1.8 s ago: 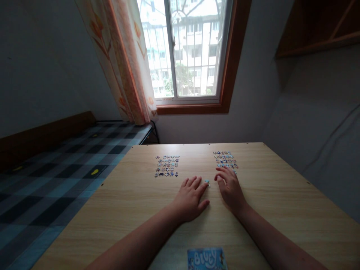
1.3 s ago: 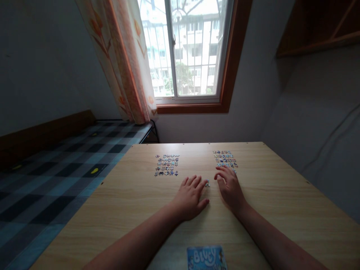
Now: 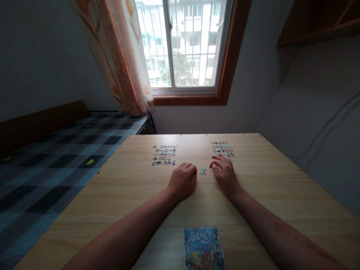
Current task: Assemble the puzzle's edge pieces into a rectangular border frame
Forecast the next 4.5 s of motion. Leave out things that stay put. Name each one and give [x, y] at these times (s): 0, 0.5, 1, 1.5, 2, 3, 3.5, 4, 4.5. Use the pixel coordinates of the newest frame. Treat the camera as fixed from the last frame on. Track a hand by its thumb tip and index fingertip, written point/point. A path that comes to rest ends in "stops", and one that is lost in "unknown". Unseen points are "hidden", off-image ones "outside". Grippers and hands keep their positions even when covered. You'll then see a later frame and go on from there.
left hand: [192, 175]/[196, 178] [197, 184]/[198, 189] [197, 185]/[198, 190] [196, 181]/[197, 186] [194, 182]/[196, 187] [192, 187]/[193, 191] [192, 188]/[193, 191] [193, 188]/[193, 191] [185, 172]/[191, 173]
right hand: [214, 165]/[211, 169] [214, 165]/[211, 169] [214, 165]/[211, 169] [214, 165]/[210, 168] [212, 167]/[207, 164] [209, 174]/[203, 172] [208, 174]/[203, 173] [209, 174]/[203, 173] [210, 170]/[204, 170]

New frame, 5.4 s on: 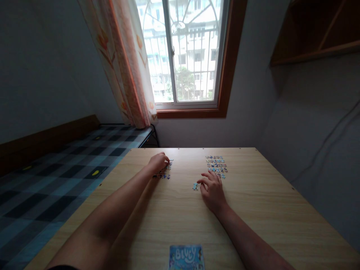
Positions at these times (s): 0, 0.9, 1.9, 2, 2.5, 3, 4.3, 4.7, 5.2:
pale blue puzzle piece: [168, 161] [168, 152] [196, 185] [196, 185] [196, 186] hidden [199, 186] [200, 187] [196, 186]
left hand: [167, 163]/[169, 163] [169, 153]/[168, 153] [193, 185]/[197, 185] [194, 186]/[196, 185] [197, 191]/[200, 187] [197, 191]/[199, 190] [198, 192]/[201, 192] [199, 192]/[202, 191] [191, 184]/[195, 183]
right hand: [203, 184]/[197, 184] [203, 184]/[197, 183] [204, 183]/[199, 183] [204, 184]/[199, 183] [201, 194]/[198, 187] [201, 194]/[197, 190] [208, 186]/[204, 183] stops

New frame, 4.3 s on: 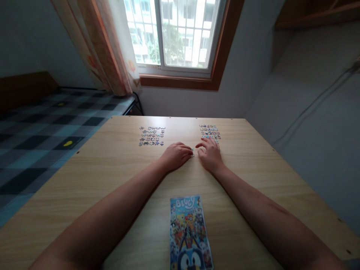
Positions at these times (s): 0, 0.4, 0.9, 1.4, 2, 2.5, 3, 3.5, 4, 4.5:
left hand: [191, 155]/[194, 156] [192, 155]/[194, 156] [183, 149]/[187, 149] [186, 153]/[189, 153] stops
right hand: [201, 150]/[196, 149] [200, 150]/[195, 149] [200, 151]/[193, 150] [194, 153]/[190, 150] [193, 154]/[190, 152] [194, 154]/[190, 151] [194, 153]/[190, 149] [195, 150]/[190, 148] stops

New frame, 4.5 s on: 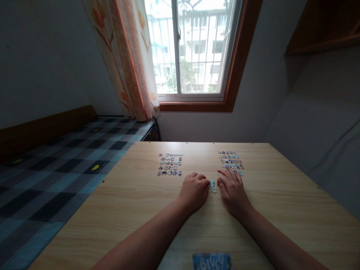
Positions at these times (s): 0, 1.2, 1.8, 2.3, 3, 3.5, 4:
dark multicolored puzzle piece: [159, 174] hidden [154, 176] [164, 180] [214, 192] stops

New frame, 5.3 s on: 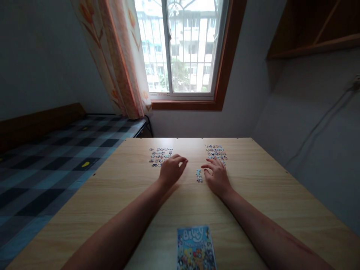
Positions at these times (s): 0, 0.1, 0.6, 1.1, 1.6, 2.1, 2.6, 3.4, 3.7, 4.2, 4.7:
blue patterned puzzle piece: [154, 154] [153, 154] [152, 154] [148, 155] [148, 155] [148, 154] [148, 151] [195, 172] [196, 174] [199, 176] [201, 180]
left hand: [184, 161]/[185, 163] [168, 153]/[168, 153] [149, 157]/[153, 153] [148, 155]/[146, 155] [148, 156]/[146, 155] [148, 155]/[146, 154] [147, 151]/[147, 149] [194, 172]/[193, 171] [196, 174]/[195, 173] [194, 176]/[197, 175] [195, 181]/[201, 179]
right hand: [206, 170]/[201, 169] [207, 169]/[201, 168] [208, 169]/[202, 168] [210, 168]/[205, 167] [212, 166]/[207, 168] [211, 166]/[207, 168] [211, 166]/[206, 168] [201, 177]/[200, 176] [199, 179]/[197, 179] [202, 179]/[200, 177] [203, 183]/[201, 186]

